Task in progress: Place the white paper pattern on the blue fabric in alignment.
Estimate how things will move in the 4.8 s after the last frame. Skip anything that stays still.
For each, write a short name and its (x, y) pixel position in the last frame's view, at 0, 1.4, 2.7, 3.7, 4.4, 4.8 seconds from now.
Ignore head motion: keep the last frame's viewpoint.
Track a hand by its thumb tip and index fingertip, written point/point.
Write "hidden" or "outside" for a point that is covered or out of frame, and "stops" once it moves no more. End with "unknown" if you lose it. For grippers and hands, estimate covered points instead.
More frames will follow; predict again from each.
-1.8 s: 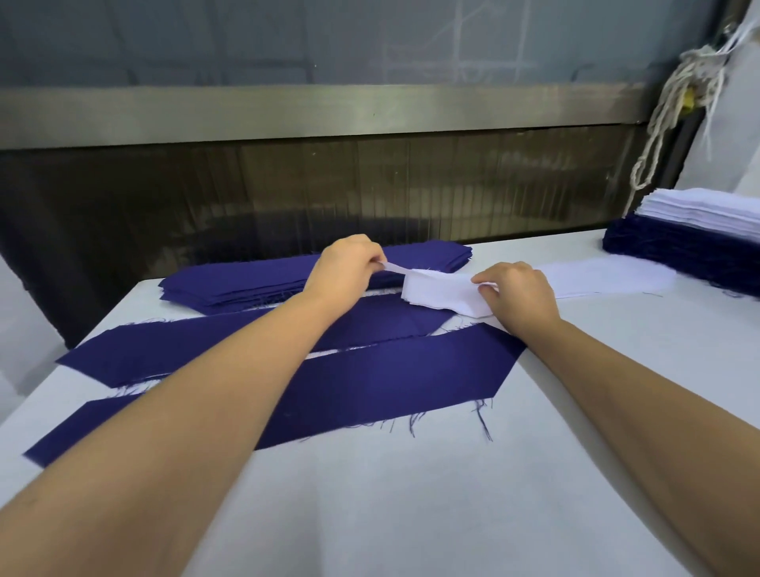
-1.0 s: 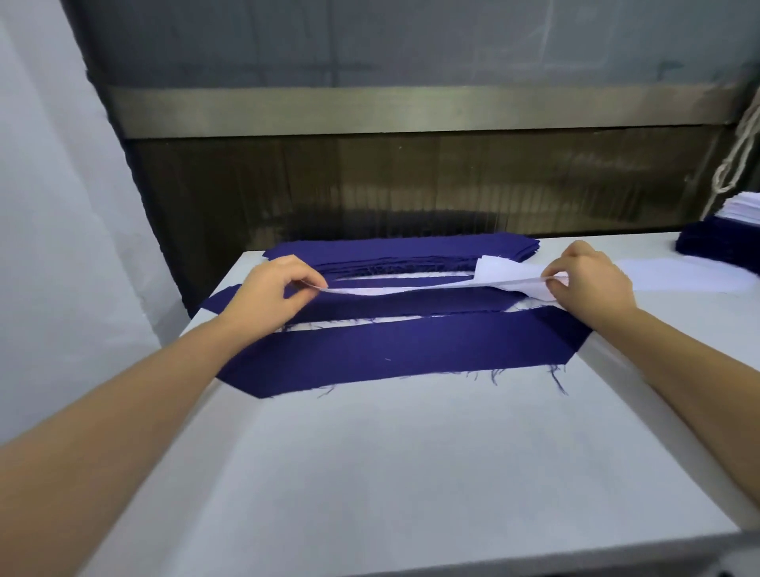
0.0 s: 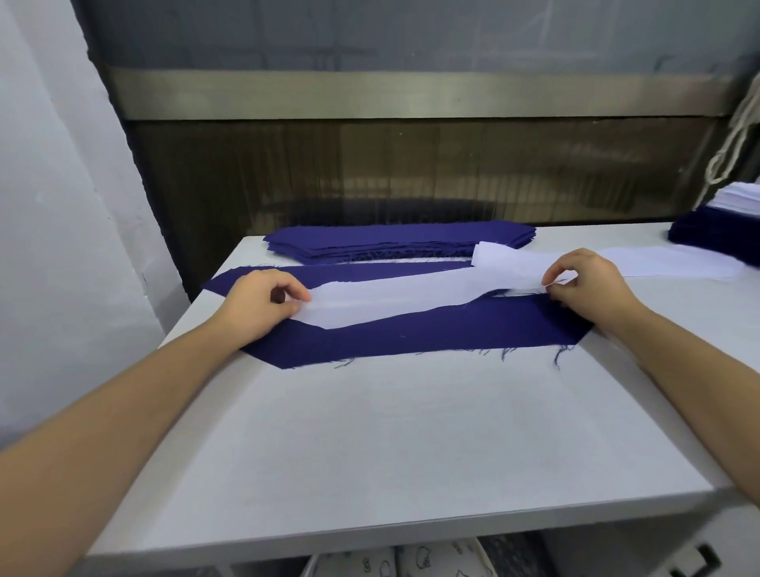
white paper pattern: (416, 294) (429, 315) (433, 324) (433, 331) stops
left hand: (296, 304)/(307, 300) (294, 313)/(312, 299) (298, 327)/(319, 310) (325, 278)/(336, 279) (428, 256)/(435, 252) (510, 216)/(512, 229)
right hand: (556, 285)/(545, 286) (582, 295)/(559, 287) (586, 310)/(565, 303) (523, 268)/(526, 251) (510, 241)/(512, 244) (521, 229)/(517, 233)

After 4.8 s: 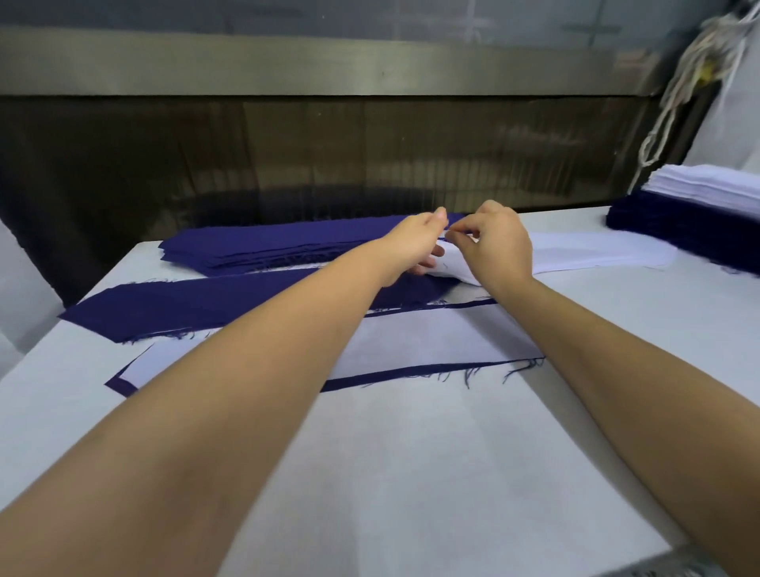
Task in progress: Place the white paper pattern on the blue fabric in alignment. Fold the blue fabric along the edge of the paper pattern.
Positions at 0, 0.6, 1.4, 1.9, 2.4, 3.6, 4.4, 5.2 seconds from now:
white paper pattern: (552, 250) (486, 245) (354, 272) (333, 319) (342, 336) (348, 355) (355, 352) (326, 352)
left hand: (441, 210)/(446, 223) (382, 230)/(381, 224) (233, 260)/(234, 249) (190, 298)/(199, 289) (180, 328)/(182, 323) (188, 363)/(194, 364) (190, 357)/(196, 355) (256, 243)/(253, 221)
right hand: (455, 223)/(451, 227) (489, 241)/(479, 226) (517, 251)/(503, 251) (505, 282)/(485, 284) (501, 301)/(490, 286) (532, 320)/(502, 311) (517, 292)/(512, 304) (394, 231)/(388, 220)

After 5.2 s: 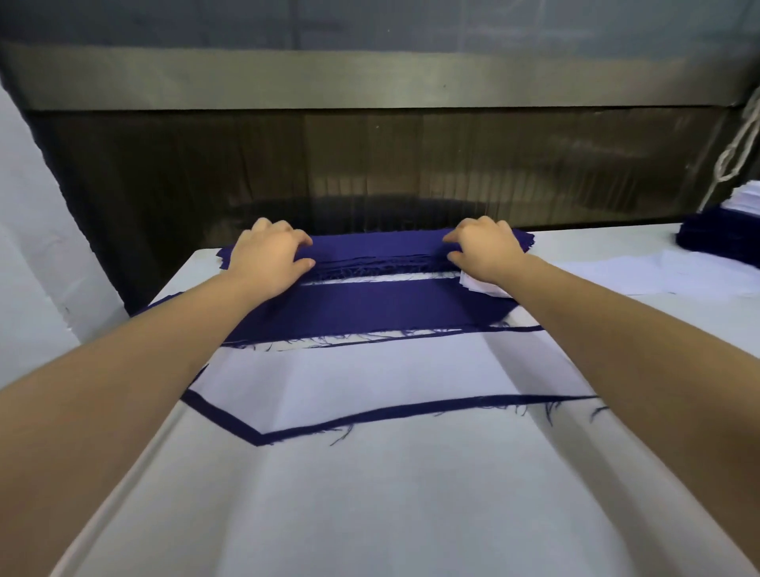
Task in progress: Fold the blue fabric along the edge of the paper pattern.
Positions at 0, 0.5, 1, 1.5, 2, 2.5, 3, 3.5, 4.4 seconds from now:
blue fabric strip: (380, 245) (381, 242) (377, 240) (372, 232) (372, 237) (390, 253) (399, 323) (413, 358) (420, 384)
left hand: (313, 255)/(310, 232) (318, 247)/(324, 240) (316, 244)/(314, 241) (316, 216)/(311, 216) (314, 255)/(303, 237) (260, 269)/(269, 260) (238, 335)/(255, 326) (229, 329)/(250, 317) (222, 360)/(252, 369)
right hand: (451, 246)/(443, 234) (454, 233)/(442, 234) (429, 233)/(430, 235) (397, 238)/(405, 223) (462, 224)/(449, 218) (538, 250)/(512, 246) (586, 302)/(565, 291) (581, 316)/(565, 307) (617, 319)/(585, 326)

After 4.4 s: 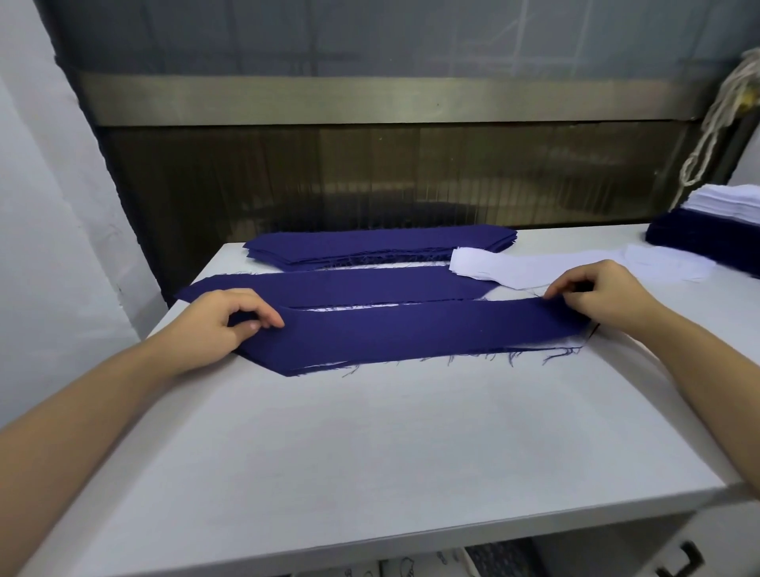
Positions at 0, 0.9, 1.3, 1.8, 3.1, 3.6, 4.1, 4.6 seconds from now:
blue fabric strip: (410, 331) (419, 330) (414, 333) (413, 336) (344, 272) (350, 272) stops
left hand: (256, 322)/(281, 326) (275, 330)/(287, 302) (281, 324)/(289, 307) (276, 330)/(292, 329) (229, 272)/(241, 268) (257, 268)/(264, 252) (316, 250)/(322, 240) (322, 238)/(323, 242)
right hand: (576, 294)/(548, 299) (554, 308)/(557, 292) (556, 310)/(554, 307) (558, 313)/(551, 295) (473, 267)/(471, 242) (457, 241)/(457, 222) (422, 248)/(428, 248) (422, 236)/(421, 240)

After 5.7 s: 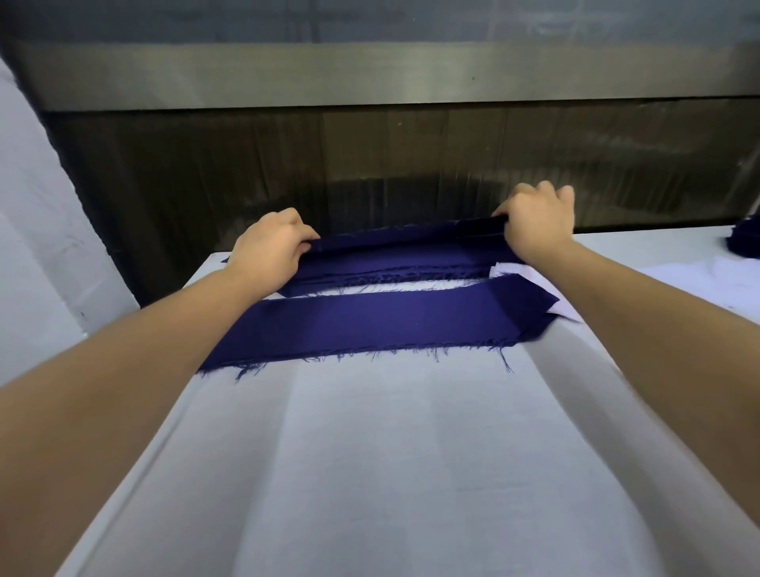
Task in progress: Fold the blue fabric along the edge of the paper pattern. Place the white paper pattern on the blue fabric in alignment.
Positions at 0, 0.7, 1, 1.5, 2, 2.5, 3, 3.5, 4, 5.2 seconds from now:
blue fabric strip: (404, 236) (415, 326) (416, 349) (416, 363) (412, 370) (412, 389) stops
white paper pattern: hidden hidden hidden hidden hidden (682, 287) (683, 286) (682, 287) (680, 287) (496, 282)
left hand: (307, 239)/(319, 228) (275, 338)/(312, 335) (279, 376)/(317, 366) (303, 401)/(341, 386) (338, 399)/(354, 391) (439, 317)/(444, 317) (474, 317)/(478, 305) (474, 318)/(476, 307) (493, 280)/(498, 237) (369, 269)/(379, 266)
right hand: (517, 213)/(493, 209) (585, 325)/(539, 328) (622, 350)/(558, 356) (636, 346)/(565, 357) (620, 322)/(568, 318) (557, 300)/(558, 280) (552, 287)/(551, 285) (585, 272)/(583, 282) (564, 256)/(558, 262) (605, 287)/(578, 283)

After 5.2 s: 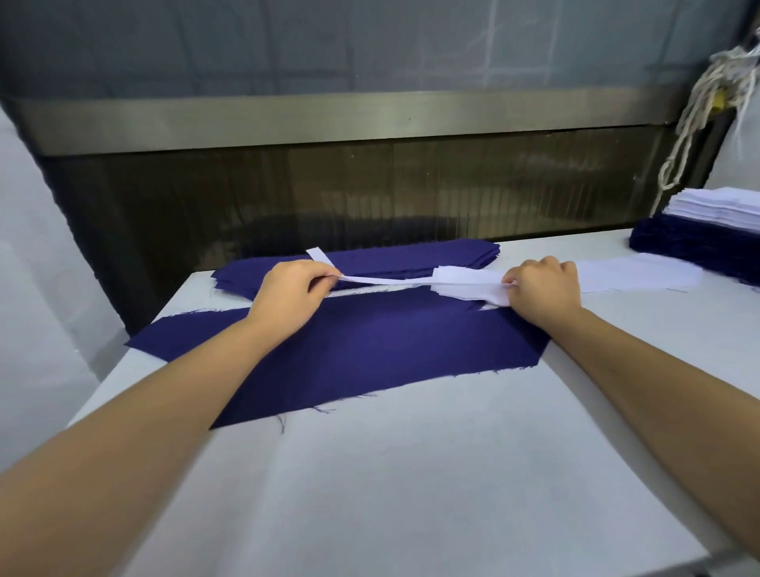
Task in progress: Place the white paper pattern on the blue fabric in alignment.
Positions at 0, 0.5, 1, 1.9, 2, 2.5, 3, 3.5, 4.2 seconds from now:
white paper pattern: (433, 281) (392, 289) (378, 331) (374, 355) stops
left hand: (328, 275)/(337, 273) (256, 271)/(276, 291) (209, 324)/(213, 310) (222, 355)/(231, 356) (219, 351)/(230, 350) (215, 366)/(222, 364) (211, 375)/(223, 375) (204, 371)/(221, 372) (201, 380)/(225, 370)
right hand: (522, 281)/(505, 279) (521, 265)/(503, 259) (508, 284)/(506, 264) (523, 325)/(509, 291) (528, 321)/(512, 288) (524, 328)/(505, 296) stops

